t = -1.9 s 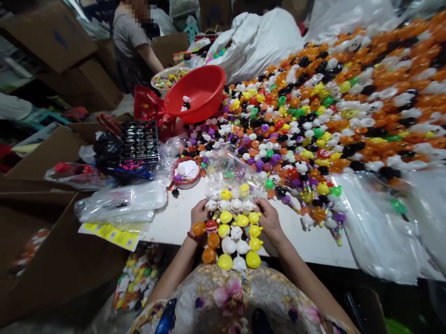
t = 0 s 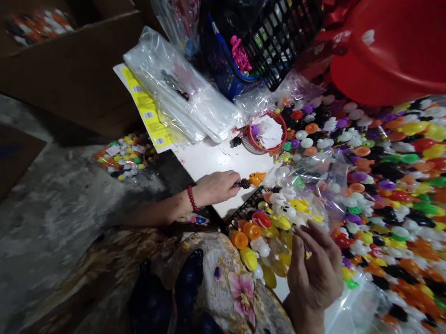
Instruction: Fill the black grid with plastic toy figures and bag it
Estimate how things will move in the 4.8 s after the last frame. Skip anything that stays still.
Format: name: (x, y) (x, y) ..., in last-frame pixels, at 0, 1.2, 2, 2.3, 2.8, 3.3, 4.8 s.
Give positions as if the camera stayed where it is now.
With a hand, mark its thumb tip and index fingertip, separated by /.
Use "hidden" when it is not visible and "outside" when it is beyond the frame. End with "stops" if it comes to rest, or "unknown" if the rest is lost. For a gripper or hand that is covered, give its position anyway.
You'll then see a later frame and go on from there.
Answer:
orange plastic toy figure: (255, 179) (268, 204) (267, 204) (267, 204) (266, 205) (266, 207) hidden
left hand: (236, 190)/(237, 187) (247, 201)/(257, 208) (247, 200)/(251, 206) (246, 201)/(248, 206) (248, 202)/(247, 206) (247, 204)/(248, 208) (281, 183)/(276, 183)
right hand: (293, 237)/(293, 228) (283, 222)/(282, 205) (274, 213)/(266, 208) (273, 214)/(263, 210) (273, 216)/(263, 211) (274, 218)/(265, 211) (317, 221)/(320, 221)

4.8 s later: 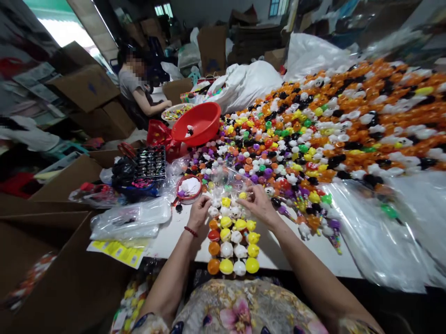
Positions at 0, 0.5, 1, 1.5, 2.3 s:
left hand: (211, 201)/(211, 204) (205, 201)/(206, 204) (227, 197)/(226, 191) (223, 183)/(226, 183) (197, 207)/(199, 209)
right hand: (238, 198)/(243, 195) (248, 197)/(245, 199) (246, 188)/(246, 188) (235, 193)/(236, 182) (253, 210)/(253, 214)

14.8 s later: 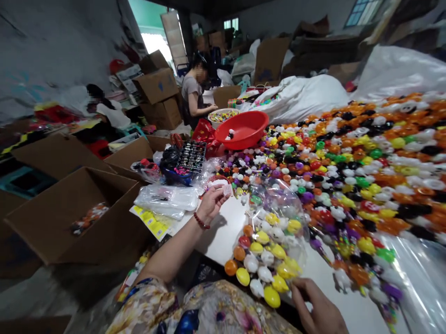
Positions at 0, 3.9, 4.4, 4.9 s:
black grid filled with toy figures: (267, 257) (262, 251) (266, 255) (172, 268)
clear plastic bag: (275, 227) (262, 239) (265, 247) (172, 256)
small white paper label: (227, 190) (238, 251) hidden hidden
left hand: (226, 189)/(222, 187) (226, 291)/(226, 281) (226, 219)/(230, 213) (67, 242)/(119, 233)

